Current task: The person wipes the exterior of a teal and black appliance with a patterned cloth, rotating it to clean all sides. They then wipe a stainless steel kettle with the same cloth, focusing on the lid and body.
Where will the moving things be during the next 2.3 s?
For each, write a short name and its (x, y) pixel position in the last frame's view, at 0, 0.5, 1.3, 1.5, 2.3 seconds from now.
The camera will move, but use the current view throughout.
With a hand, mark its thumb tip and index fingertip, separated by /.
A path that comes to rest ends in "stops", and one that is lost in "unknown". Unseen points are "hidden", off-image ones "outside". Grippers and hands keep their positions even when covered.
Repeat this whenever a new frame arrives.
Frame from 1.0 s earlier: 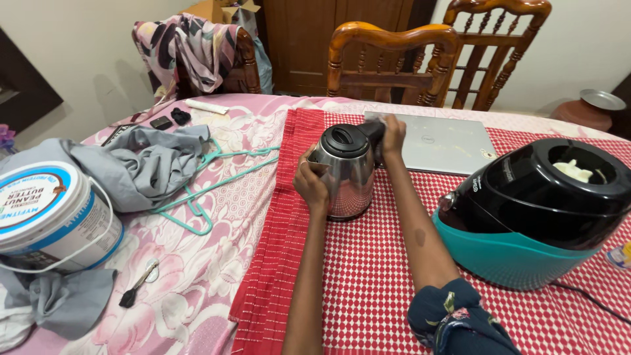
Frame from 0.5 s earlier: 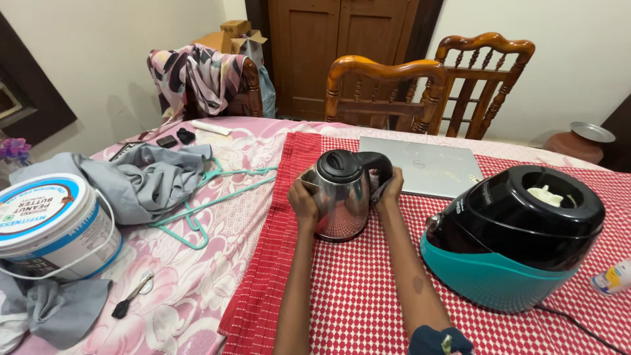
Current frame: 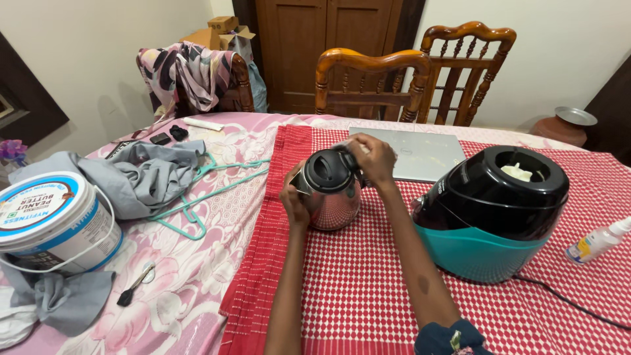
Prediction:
stainless steel kettle: (331, 188) (340, 199) (352, 199) (352, 192) (340, 191)
patterned cleaning cloth: (363, 150) (370, 169) (400, 185) (392, 192) (373, 176)
left hand: (290, 186)/(301, 165) (310, 195)/(311, 172) (325, 184)/(332, 165) (328, 182)/(333, 164) (319, 170)/(324, 164)
right hand: (353, 141)/(349, 143) (364, 171)/(358, 169) (392, 203)/(387, 197) (381, 208)/(376, 201) (352, 195)/(344, 179)

